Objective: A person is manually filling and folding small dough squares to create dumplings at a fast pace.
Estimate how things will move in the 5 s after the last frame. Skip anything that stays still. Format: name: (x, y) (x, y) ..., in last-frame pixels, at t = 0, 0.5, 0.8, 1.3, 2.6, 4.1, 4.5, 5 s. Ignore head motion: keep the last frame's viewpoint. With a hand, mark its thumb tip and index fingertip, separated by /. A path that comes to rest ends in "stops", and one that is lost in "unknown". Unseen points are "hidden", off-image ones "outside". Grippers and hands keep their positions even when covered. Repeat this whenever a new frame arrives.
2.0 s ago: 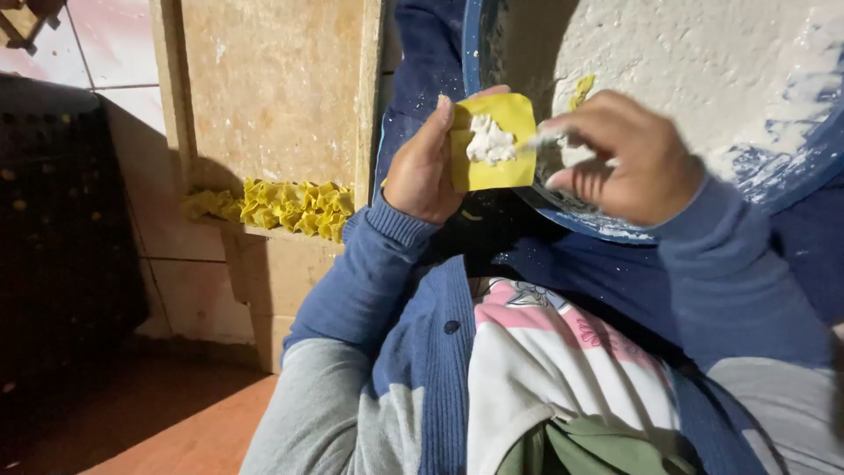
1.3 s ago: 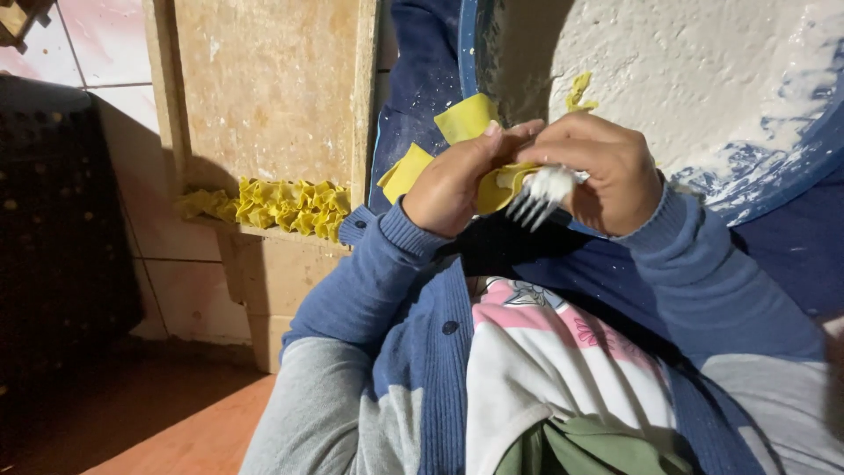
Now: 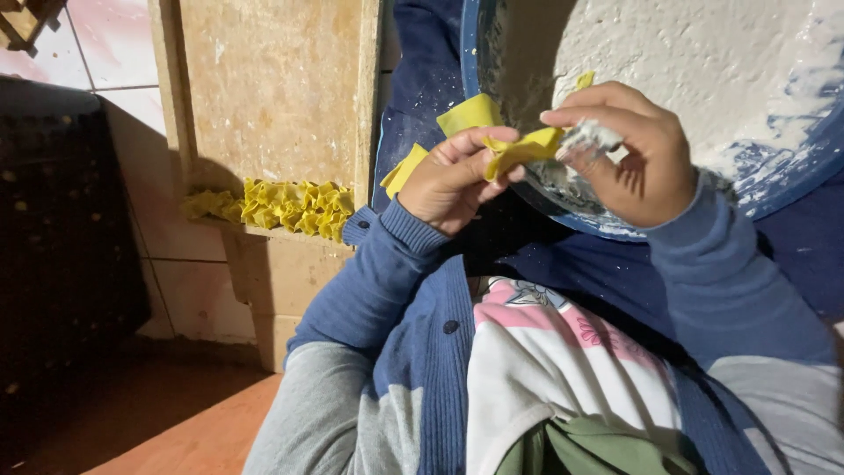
metal fork: (591, 137) (591, 99) (589, 121) (559, 141) (576, 96) (574, 130) (556, 111) (539, 113)
yellow dumpling wrapper: (524, 150) (524, 155) (527, 145) (533, 140) (233, 186) stops
yellow dumpling wrapper: (470, 116) (470, 116) (470, 116) (470, 116) (470, 116) (477, 119) (440, 128) (457, 106)
left hand: (497, 160)/(511, 137) (503, 160)/(514, 142) (513, 155)/(507, 131) (530, 166)/(531, 138) (239, 181)/(243, 190) (508, 158)/(513, 154) (409, 102)/(420, 107) (439, 115)/(449, 88)
right hand: (564, 148)/(549, 116) (548, 142)/(550, 134) (546, 154)/(555, 135) (543, 138)/(555, 138) (565, 116)/(566, 108) (592, 127)/(586, 129) (594, 128)/(583, 118) (561, 134)/(560, 119)

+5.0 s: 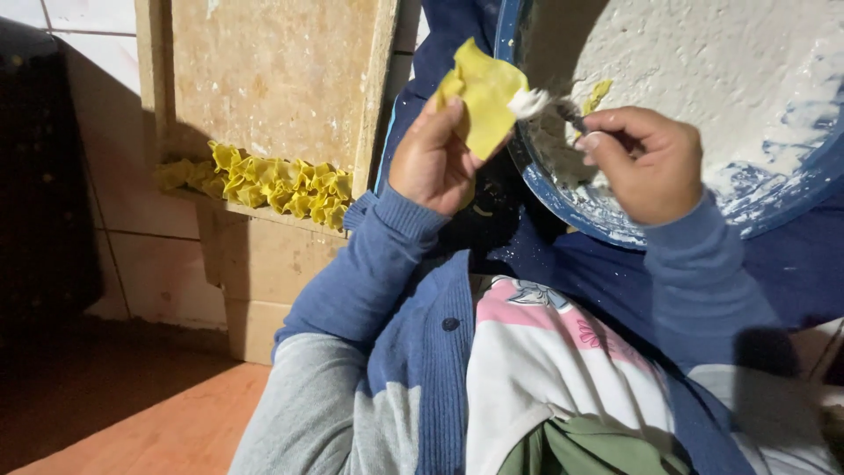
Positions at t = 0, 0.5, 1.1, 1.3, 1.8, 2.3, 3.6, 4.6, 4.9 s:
metal fork: (564, 112) (546, 120) (571, 127) (558, 130) (530, 136) (562, 175) (589, 185) (594, 129) (572, 146)
yellow dumpling wrapper: (481, 96) (487, 124) (444, 113) (444, 110) (492, 137) (504, 142) (543, 167) (559, 142) (553, 160)
left hand: (464, 103)/(474, 76) (458, 113)/(494, 93) (395, 102)/(430, 86) (397, 95)/(438, 73) (458, 106)/(499, 110) (489, 91)/(511, 120) (536, 164)/(553, 141) (542, 161)/(554, 124) (547, 167)/(553, 125)
right hand: (584, 136)/(585, 121) (585, 122)/(587, 113) (593, 131)/(588, 129) (584, 139)/(577, 134) (572, 140)/(568, 126) (546, 157)/(546, 140) (558, 159)/(557, 148) (554, 153)/(575, 133) (555, 138)/(565, 143)

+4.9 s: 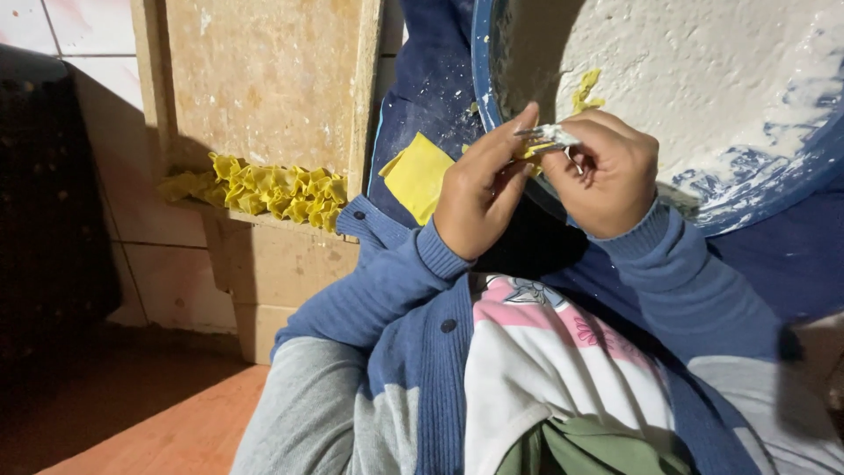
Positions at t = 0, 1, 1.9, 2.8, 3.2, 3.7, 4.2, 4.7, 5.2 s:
metal fork: (557, 139) (595, 82) (595, 87) (463, 143) (453, 151) (472, 143) (478, 167) (483, 164) (488, 144)
yellow dumpling wrapper: (533, 154) (197, 162) stops
stack of yellow dough squares: (417, 175) (417, 175) (432, 166) (429, 158) (415, 172) (429, 184) (451, 211) (441, 171) (442, 168)
left hand: (530, 162)/(532, 119) (199, 163)/(188, 163) (446, 219)/(447, 199) (415, 179)/(421, 178) (413, 175)/(408, 170) (395, 175)/(408, 165) (448, 212)/(435, 193) (426, 172)/(428, 174) (427, 171)/(429, 173)
right hand: (540, 132)/(550, 136) (576, 103)/(571, 95) (614, 104)/(609, 85) (444, 179)/(458, 161) (438, 179)/(435, 168) (447, 174)/(453, 164) (452, 191)/(457, 178) (455, 175)/(458, 160) (454, 183)/(462, 159)

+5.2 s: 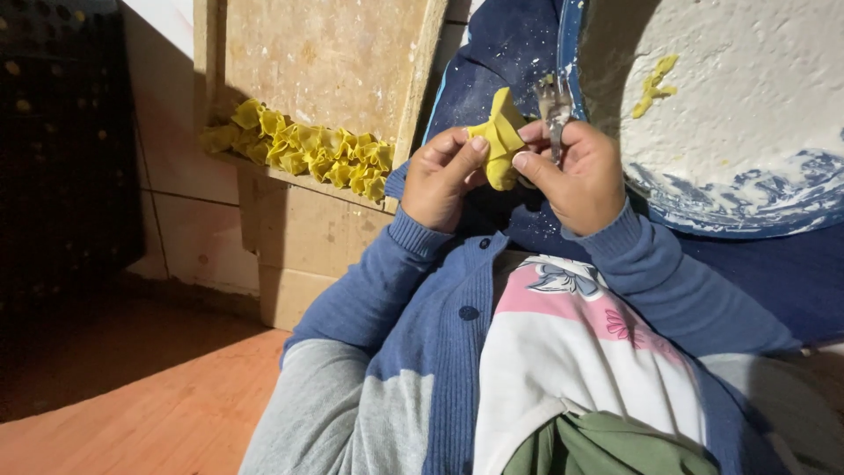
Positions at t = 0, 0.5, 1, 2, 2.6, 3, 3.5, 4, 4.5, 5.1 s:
metal fork: (555, 116) (552, 128) (552, 121) (557, 106) (520, 136) (526, 134) (552, 110) (532, 135) (552, 119) (546, 113)
stack of yellow dough squares: (501, 139) (512, 136) (511, 139) (466, 126) (422, 136) (428, 135) (405, 125) (432, 139) (438, 134) (453, 121)
left hand: (483, 141)/(484, 144) (514, 162)/(505, 141) (504, 158)/(507, 153) (432, 134)/(439, 127) (467, 152)/(469, 150) (483, 160)/(479, 149) (411, 137)/(412, 133) (479, 159)/(476, 152) (443, 146)/(449, 141) (383, 128)/(388, 126)
right hand: (514, 154)/(524, 130) (511, 153)/(513, 148) (514, 156)/(517, 150) (531, 138)/(546, 131) (491, 151)/(495, 147) (500, 145)/(501, 146) (539, 126)/(542, 134) (502, 153)/(506, 143) (520, 137)/(532, 128) (549, 135)/(553, 138)

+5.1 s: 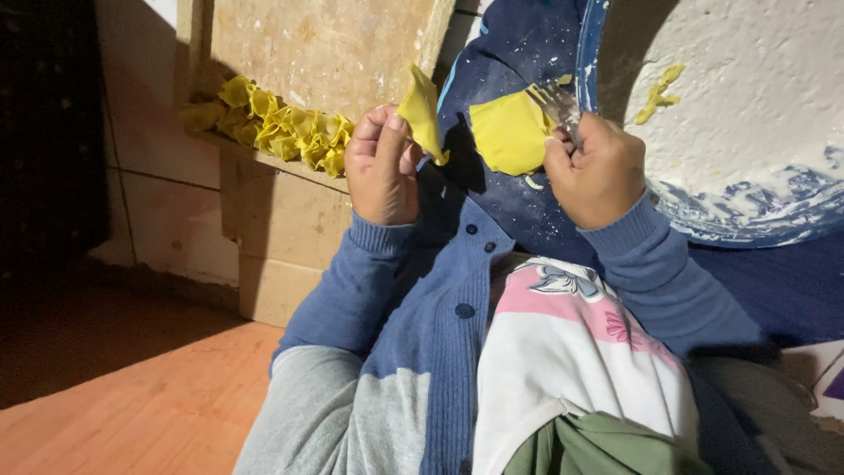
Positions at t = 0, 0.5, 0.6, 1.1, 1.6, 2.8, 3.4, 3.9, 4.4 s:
metal fork: (563, 113) (549, 138) (549, 138) (551, 125) (588, 111) (566, 131) (551, 146) stops
yellow dumpling wrapper: (422, 112) (500, 125) (501, 125) (499, 127) (419, 102) (502, 123) stops
left hand: (398, 117)/(402, 115) (497, 158)/(498, 156) (502, 159)/(501, 159) (506, 162)/(502, 155) (396, 111)/(397, 114) (512, 162)/(517, 155) (510, 159)/(509, 157) stops
right hand: (564, 135)/(569, 139) (516, 157)/(521, 150) (515, 157)/(521, 153) (516, 152)/(517, 147) (585, 133)/(582, 136) (526, 151)/(530, 143) (520, 157)/(522, 156) stops

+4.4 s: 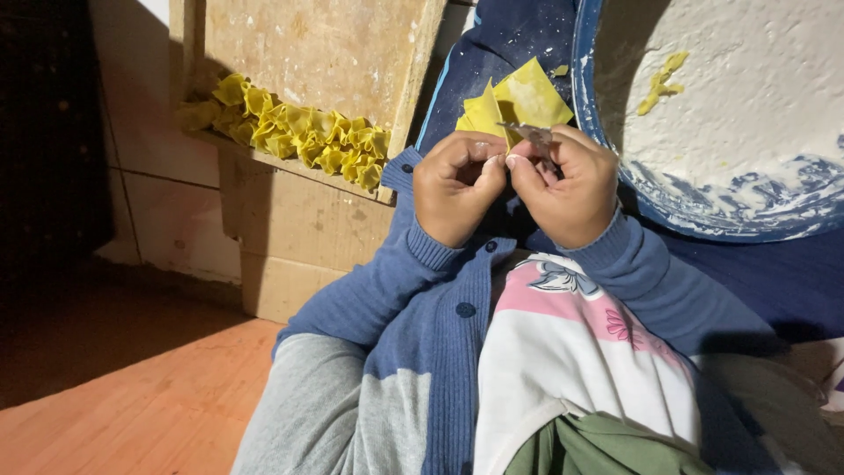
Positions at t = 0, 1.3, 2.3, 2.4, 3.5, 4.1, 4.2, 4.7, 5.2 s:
metal fork: (537, 140) (552, 124) (611, 95) (617, 90) (577, 116) (673, 80) (662, 87) (644, 108) (618, 129)
yellow dumpling wrapper: (488, 116) (506, 168) (518, 146) (492, 146) (524, 134) (503, 101) (508, 90) (519, 76) (524, 81)
left hand: (500, 156)/(502, 153) (507, 160)/(511, 148) (483, 142)/(476, 127) (484, 142)/(481, 130) (522, 173)/(518, 143) (491, 130)/(485, 85) (494, 127)/(490, 77) (502, 107)/(506, 75) (491, 91)/(506, 82)
right hand: (513, 149)/(515, 150) (514, 149)/(524, 137) (566, 122)/(565, 120) (568, 117)/(570, 109) (535, 146)/(538, 139) (690, 99)/(686, 87) (689, 105)/(686, 92) (676, 119)/(656, 114) (636, 141)/(626, 134)

